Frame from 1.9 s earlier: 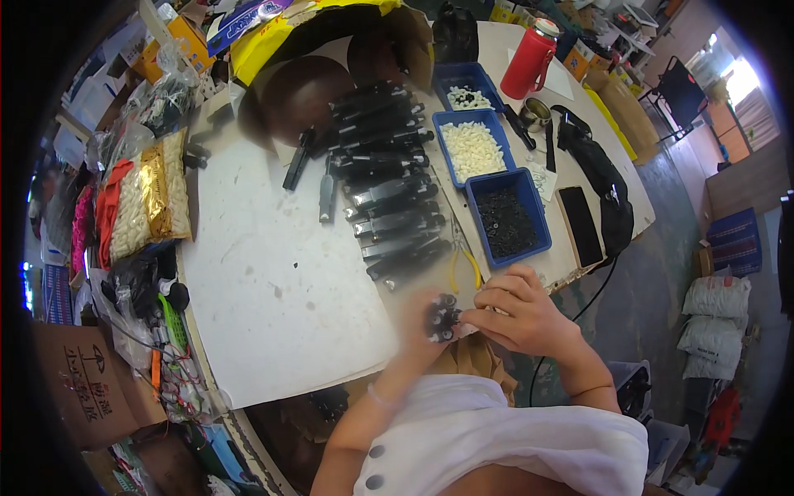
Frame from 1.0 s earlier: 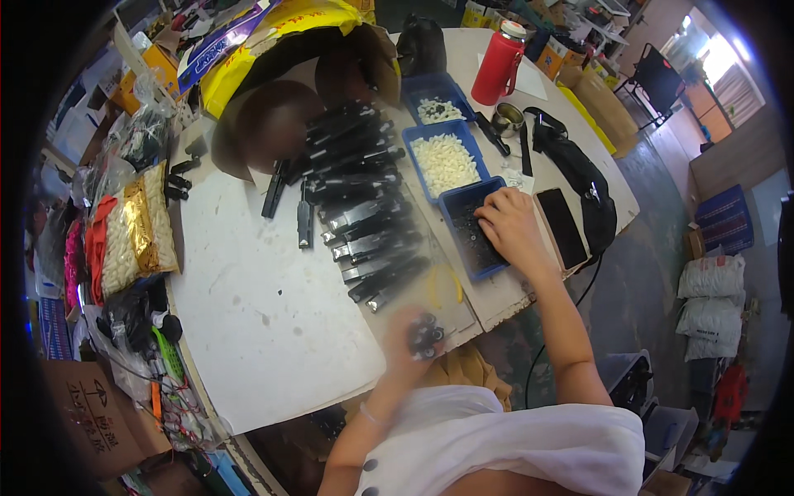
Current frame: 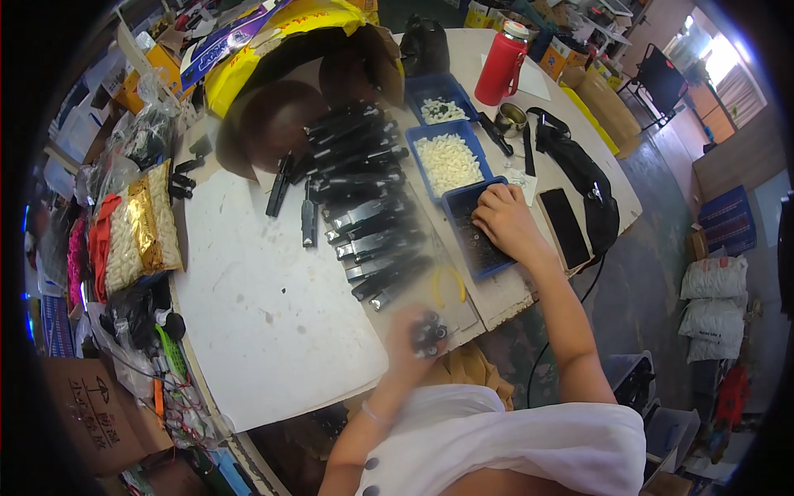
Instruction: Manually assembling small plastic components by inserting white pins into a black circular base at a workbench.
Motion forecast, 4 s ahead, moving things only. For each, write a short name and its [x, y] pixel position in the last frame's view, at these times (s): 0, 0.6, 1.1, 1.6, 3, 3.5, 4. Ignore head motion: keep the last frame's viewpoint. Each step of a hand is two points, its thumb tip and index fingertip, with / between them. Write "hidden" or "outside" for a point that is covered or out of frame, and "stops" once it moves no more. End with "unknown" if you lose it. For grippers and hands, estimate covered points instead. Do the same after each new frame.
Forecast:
right hand: [479, 224]/[480, 217] [444, 332]/[432, 326] [454, 335]/[432, 325] [451, 320]/[432, 320] [477, 260]/[474, 251] [441, 344]/[444, 343] [435, 351]/[438, 344]

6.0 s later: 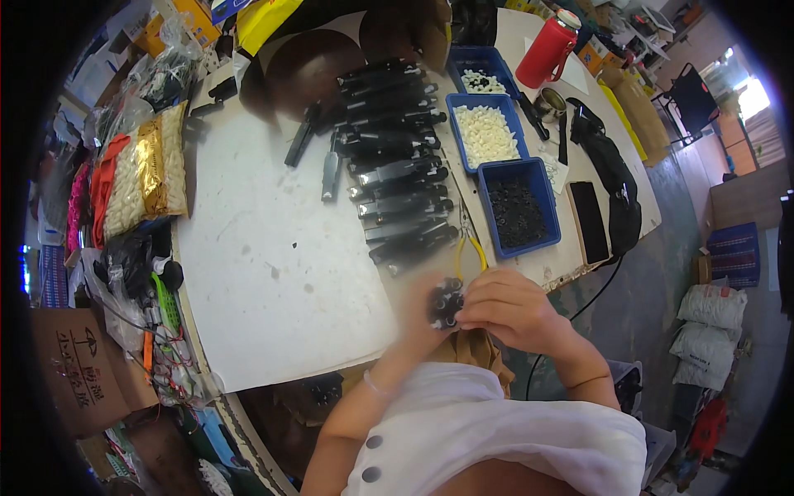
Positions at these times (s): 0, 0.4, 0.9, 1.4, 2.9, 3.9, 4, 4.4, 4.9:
left hand: [472, 316]/[441, 278] [467, 312]/[440, 279] [465, 312]/[443, 278] [456, 305]/[440, 280] [466, 311]/[442, 279] [456, 310]/[439, 279] [461, 311]/[443, 279] [464, 312]/[440, 280] [471, 317]/[442, 278]
right hand: [474, 323]/[466, 315] [466, 324]/[454, 322] [470, 333]/[468, 324] [481, 161]/[488, 160] [462, 294]/[459, 285] [482, 136]/[482, 131] [492, 130]/[495, 132] [478, 290]/[472, 276] [468, 315]/[468, 304]

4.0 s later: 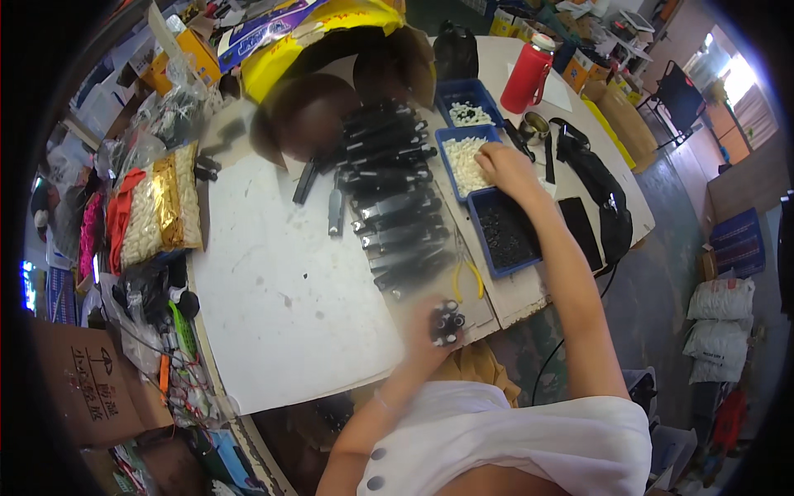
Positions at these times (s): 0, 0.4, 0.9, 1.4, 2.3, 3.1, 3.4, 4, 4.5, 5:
right hand: [481, 159]/[484, 160] [473, 306]/[468, 294] [467, 330]/[465, 320] [472, 346]/[475, 337] [478, 237]/[471, 225] [457, 334]/[447, 324] [468, 329]/[455, 321] [451, 272]/[448, 266] [485, 160]/[486, 157] [479, 240]/[473, 239]

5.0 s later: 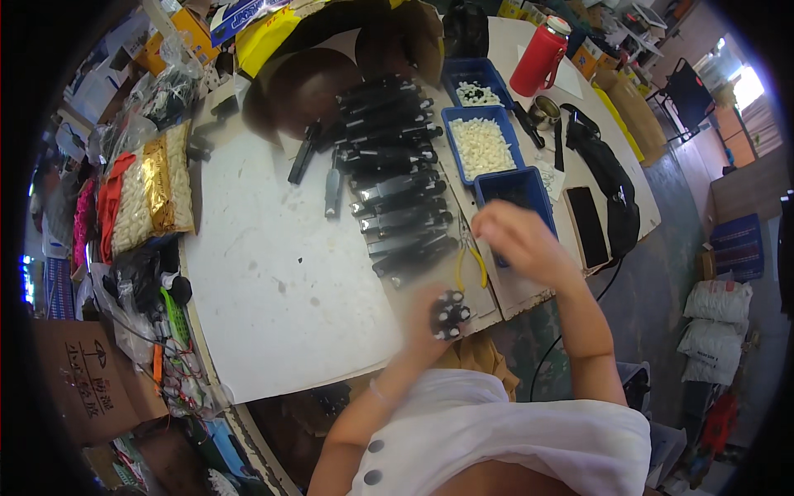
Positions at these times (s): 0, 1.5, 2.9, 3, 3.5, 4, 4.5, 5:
bundle of black plastic tubes: [449, 315] [443, 315] [388, 110] [391, 111] [384, 106] stops
cluster of short black plastic parts: [198, 149] [198, 149] [198, 149] [198, 149] [198, 149] [211, 135] [216, 128] [224, 135]
left hand: [465, 320]/[444, 288] [459, 321]/[441, 291] [425, 160]/[418, 110] [445, 175]/[434, 118] [315, 149]/[297, 118] [220, 150]/[219, 129] [218, 143]/[224, 126] [240, 143]/[238, 123]
right hand: [486, 228]/[479, 226] [506, 116]/[510, 112] [542, 212]/[547, 202] [549, 215]/[551, 205] [525, 226]/[525, 219] [522, 238]/[523, 230] stops

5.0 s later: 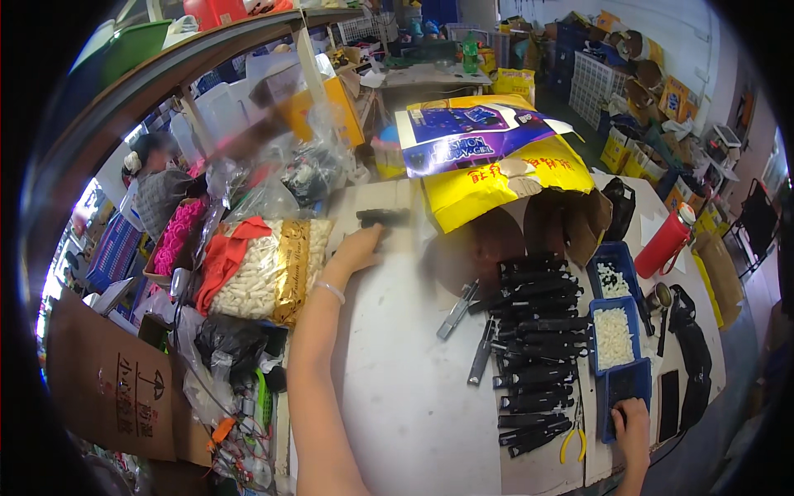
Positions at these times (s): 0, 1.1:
cluster of short black plastic parts: [362, 243] [352, 289]
row of short black plastic parts: [382, 218] [401, 288]
left hand: [375, 256]/[378, 234] [383, 299]/[381, 276]

